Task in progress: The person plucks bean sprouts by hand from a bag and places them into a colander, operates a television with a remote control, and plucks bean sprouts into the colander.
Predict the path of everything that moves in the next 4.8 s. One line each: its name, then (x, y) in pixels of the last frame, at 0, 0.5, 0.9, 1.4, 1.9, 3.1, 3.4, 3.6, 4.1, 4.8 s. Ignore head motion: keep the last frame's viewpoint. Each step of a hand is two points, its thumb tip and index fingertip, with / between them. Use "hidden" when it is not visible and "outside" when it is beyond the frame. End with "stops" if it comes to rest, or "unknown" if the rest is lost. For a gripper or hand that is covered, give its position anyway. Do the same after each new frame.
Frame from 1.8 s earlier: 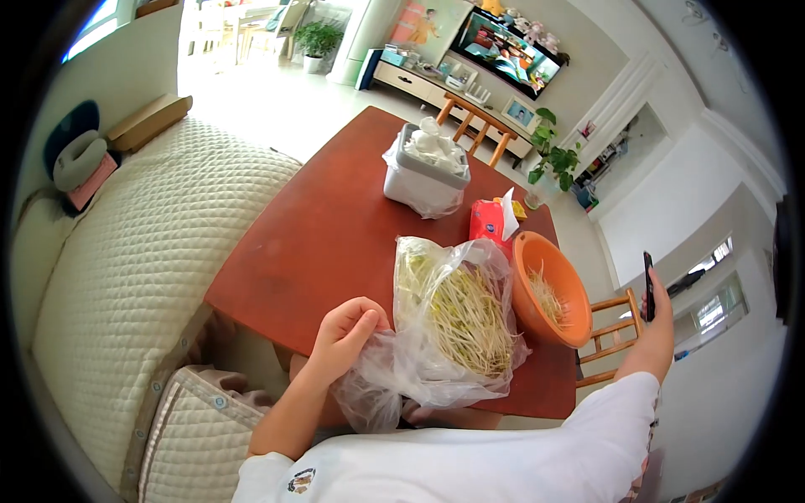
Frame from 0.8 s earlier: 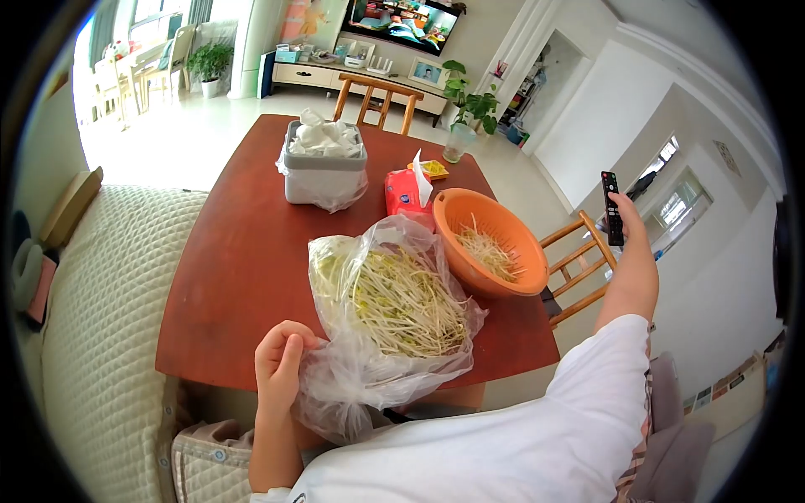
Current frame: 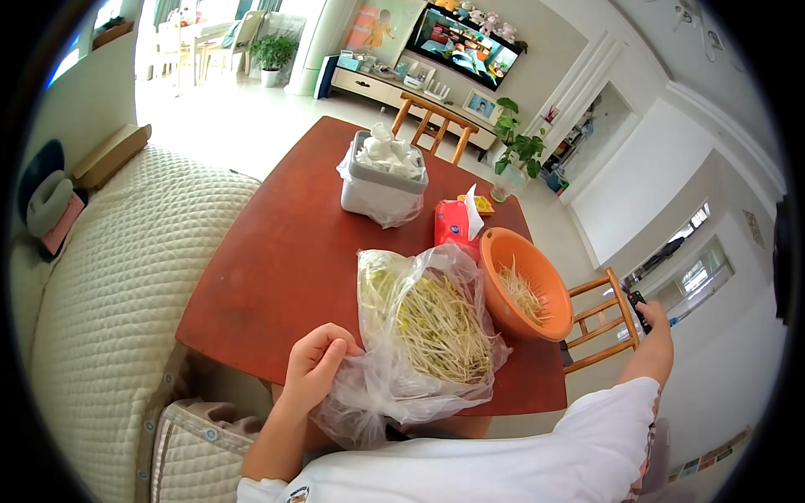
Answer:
black remote control: (642, 312) (635, 307) (629, 302) (622, 301) (622, 304) (609, 292) (590, 281) (575, 266) (528, 237) (521, 231)
right hand: (637, 306)/(642, 314) (631, 299)/(633, 305) (624, 295)/(625, 299) (618, 295)/(620, 298) (618, 296)/(619, 301) (604, 281)/(604, 285) (581, 274)/(586, 271) (565, 263)/(574, 256) (521, 241)/(526, 230) (551, 215)/(552, 217)

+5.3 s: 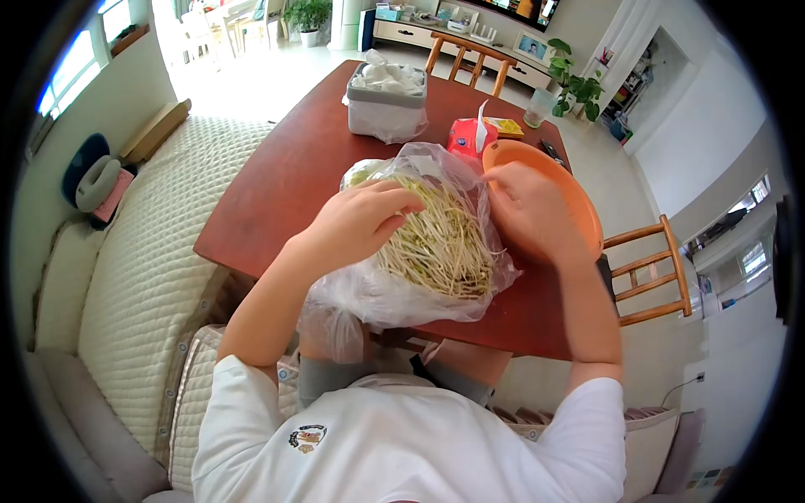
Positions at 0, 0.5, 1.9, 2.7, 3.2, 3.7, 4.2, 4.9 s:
small bunch of bean sprouts: hidden hidden (457, 201) (432, 158) (410, 141) (440, 172) (442, 174) (424, 148)
left hand: (402, 214)/(416, 205) (422, 226)/(430, 217) (438, 203)/(441, 196) (427, 164)/(431, 166) (412, 151)/(423, 158) (428, 178)/(437, 193) (426, 183)/(431, 197) (413, 157)/(422, 168)
right hand: (499, 190)/(493, 180) (447, 237)/(454, 230) (471, 216)/(484, 210) (457, 229)/(459, 218) (424, 199)/(429, 195) (465, 170)/(468, 155) (482, 171)/(488, 169) (475, 191)/(473, 184)

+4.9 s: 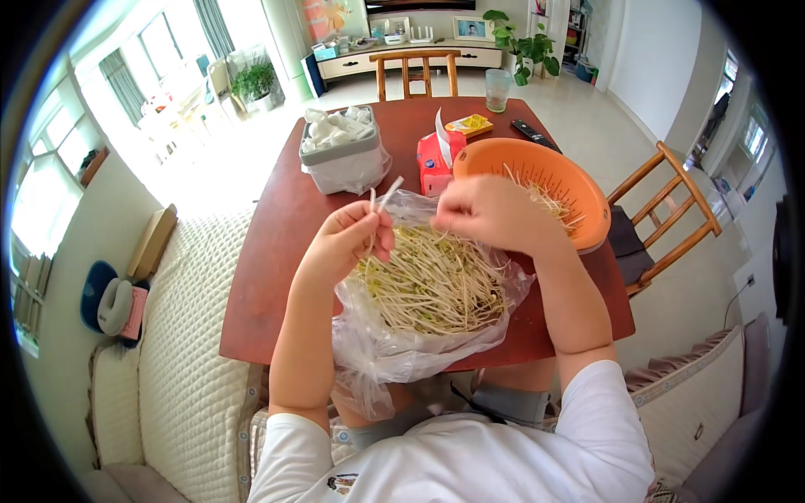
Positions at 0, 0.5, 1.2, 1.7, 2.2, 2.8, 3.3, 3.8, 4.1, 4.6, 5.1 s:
small bunch of bean sprouts: (381, 201) (363, 196) (384, 216) (391, 204) (424, 209) (543, 183) hidden hidden hidden hidden hidden
left hand: (373, 215)/(387, 222) (376, 211)/(388, 225) (396, 228)/(401, 241) (395, 224)/(406, 236) (395, 229)/(422, 236) (391, 227)/(408, 229) (386, 220)/(400, 220) (387, 221)/(398, 219) (388, 221)/(399, 219) (406, 246)/(414, 246) (394, 244)/(392, 253)
right hand: (448, 225)/(444, 217) (446, 224)/(447, 224) (419, 227)/(421, 218) (414, 217)/(408, 191) (444, 183)/(442, 178) (549, 164)/(547, 163) (476, 198)/(472, 185) (417, 309)/(414, 283) (429, 276)/(433, 264) (428, 239)/(427, 226) (448, 256)/(454, 244)

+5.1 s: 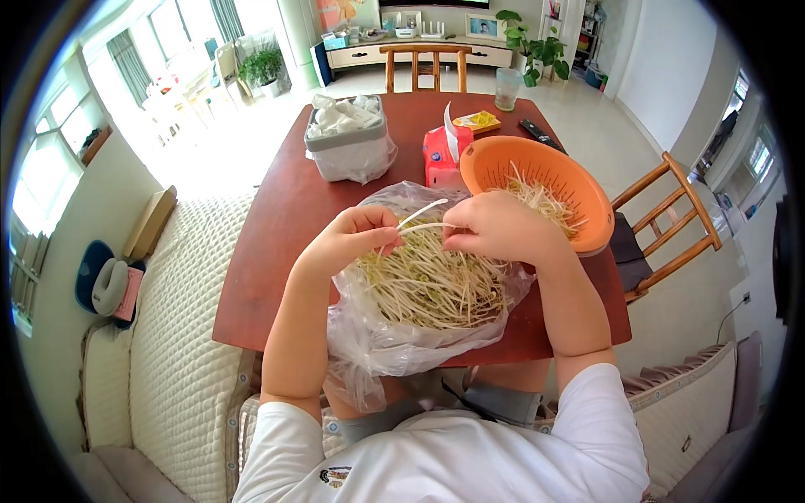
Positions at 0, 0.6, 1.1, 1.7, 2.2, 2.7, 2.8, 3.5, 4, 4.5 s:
small bunch of bean sprouts: (420, 220) (423, 228) (427, 234) (422, 218) (417, 216) (417, 222) (416, 221) (412, 214) (409, 201) (411, 223)
left hand: (397, 234)/(394, 243) (398, 248)/(404, 251) (402, 256)/(406, 255) (394, 235)/(391, 247) (388, 232)/(385, 244) (387, 230)/(384, 241) (387, 226)/(385, 238) (383, 228)/(386, 235) (377, 220)/(384, 229) (394, 234)/(398, 240)
right hand: (452, 249)/(457, 238) (459, 233)/(465, 219) (452, 221)/(454, 209) (457, 195)/(455, 189) (461, 209)/(448, 198) (459, 228)/(460, 222) (457, 228)/(458, 223) (453, 212)/(444, 211) (449, 244)/(437, 234) (422, 222)/(419, 210)

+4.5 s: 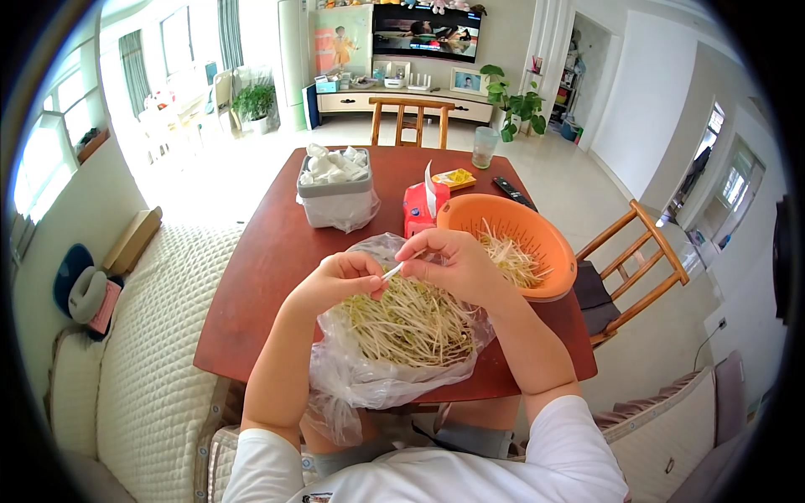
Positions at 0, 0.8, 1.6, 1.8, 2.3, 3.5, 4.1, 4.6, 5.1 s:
small bunch of bean sprouts: (394, 270) (395, 268) (515, 232) hidden hidden hidden hidden hidden hidden
small bunch of bean sprouts: hidden hidden hidden hidden hidden (401, 281) (401, 247) (400, 254) (397, 262)
left hand: (378, 280)/(381, 285) (382, 280)/(390, 285) (380, 275)/(386, 279) (379, 272)/(387, 276) (381, 275)/(382, 282) (383, 272)/(391, 272) (377, 269)/(379, 266) (378, 269)/(385, 272) (380, 275)/(385, 278)
right hand: (405, 270)/(402, 259) (408, 263)/(406, 254) (520, 214)/(519, 206) (516, 210)/(513, 201) (399, 307)/(400, 302) (414, 282)/(416, 273) (432, 242)/(424, 224) (432, 248)/(433, 241) (429, 261)/(428, 257)

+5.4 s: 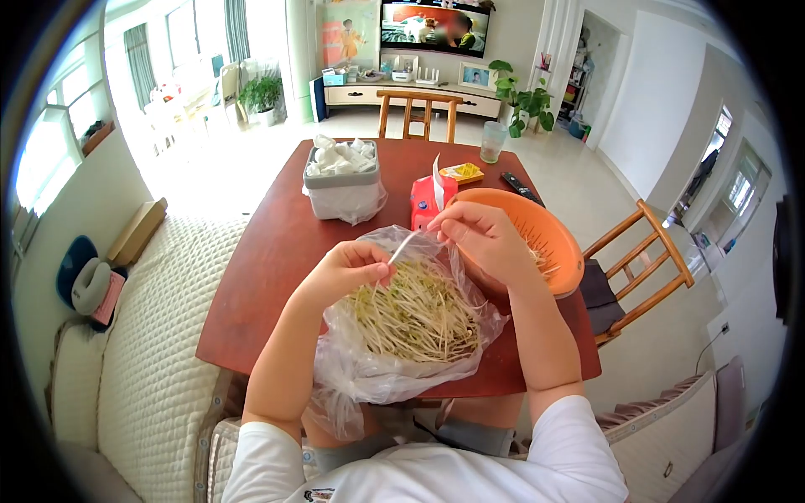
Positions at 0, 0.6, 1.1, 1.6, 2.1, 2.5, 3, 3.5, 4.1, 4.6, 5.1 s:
small bunch of bean sprouts: (404, 245) (356, 229) (353, 230) (340, 214) (385, 239) (389, 266) (395, 261) (394, 260) (384, 252) (391, 270) (472, 246)
left hand: (386, 269)/(388, 270) (357, 246)/(362, 243) (354, 245)/(360, 240) (347, 232)/(354, 235) (374, 244)/(382, 263) (382, 258)/(400, 284) (391, 280)/(398, 290) (389, 276)/(397, 292) (379, 267)/(388, 281) (385, 278)/(390, 295) (388, 275)/(395, 276)
right hand: (441, 230)/(432, 236) (425, 281)/(418, 267) (379, 304)/(378, 294) (430, 267)/(429, 264) (443, 242)/(441, 234) (420, 258)/(419, 249) (419, 256)/(420, 247) (423, 252)/(418, 247) (410, 280)/(404, 267) (395, 271)/(384, 262) (482, 220)/(473, 221)

